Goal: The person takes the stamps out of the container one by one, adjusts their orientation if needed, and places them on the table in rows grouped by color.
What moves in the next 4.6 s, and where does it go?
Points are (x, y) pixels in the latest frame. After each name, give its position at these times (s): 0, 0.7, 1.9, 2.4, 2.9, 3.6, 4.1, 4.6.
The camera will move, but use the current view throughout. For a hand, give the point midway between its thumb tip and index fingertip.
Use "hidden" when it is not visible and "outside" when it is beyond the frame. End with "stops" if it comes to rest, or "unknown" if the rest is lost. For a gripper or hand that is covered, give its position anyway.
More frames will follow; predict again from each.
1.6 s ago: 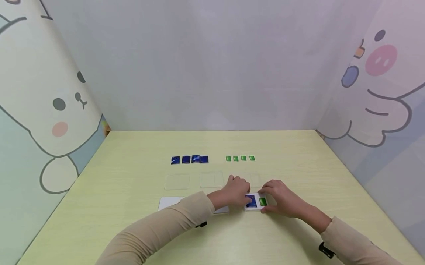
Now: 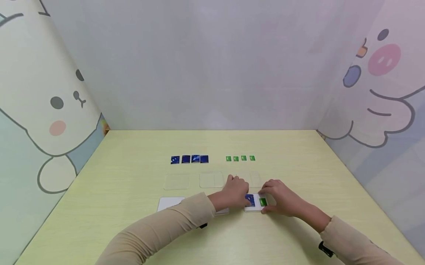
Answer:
blue square stamp: (250, 200) (248, 199) (246, 196) (240, 193) (234, 193) (223, 184) (217, 181) (211, 181)
left hand: (249, 203) (248, 203) (245, 198) (239, 196) (233, 194) (221, 186) (215, 183) (209, 182)

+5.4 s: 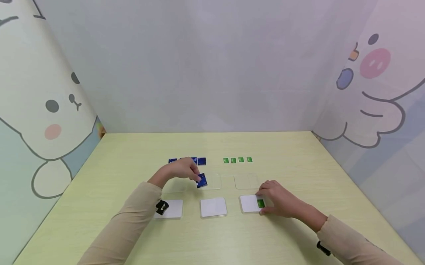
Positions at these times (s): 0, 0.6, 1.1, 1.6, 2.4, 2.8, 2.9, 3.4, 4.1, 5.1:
blue square stamp: (201, 180) (195, 182) (189, 182) (182, 182) (174, 183) (170, 181) (167, 180) (162, 177) (160, 177) (160, 171)
left hand: (199, 182) (192, 184) (186, 184) (179, 184) (170, 185) (166, 182) (163, 182) (158, 179) (156, 178) (156, 172)

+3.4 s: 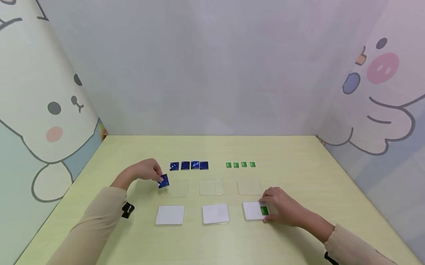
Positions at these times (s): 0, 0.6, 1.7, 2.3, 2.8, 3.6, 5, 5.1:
blue square stamp: (163, 181) (161, 181) (161, 175) (163, 171) (162, 168) stops
left hand: (159, 183) (157, 182) (158, 176) (159, 171) (159, 169) stops

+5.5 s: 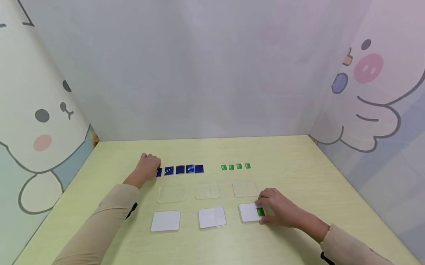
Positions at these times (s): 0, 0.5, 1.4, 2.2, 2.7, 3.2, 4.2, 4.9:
left hand: (154, 171) (154, 171) (163, 168) (186, 171) (197, 175) (207, 179) (236, 194) (243, 201)

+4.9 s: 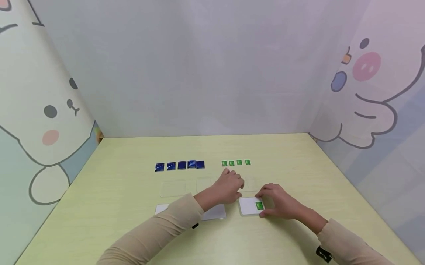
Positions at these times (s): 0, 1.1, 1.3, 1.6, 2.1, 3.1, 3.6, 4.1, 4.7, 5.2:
left hand: (242, 195) (249, 199) (250, 201) (252, 202) (256, 205) (260, 206) (259, 205) (257, 205) stops

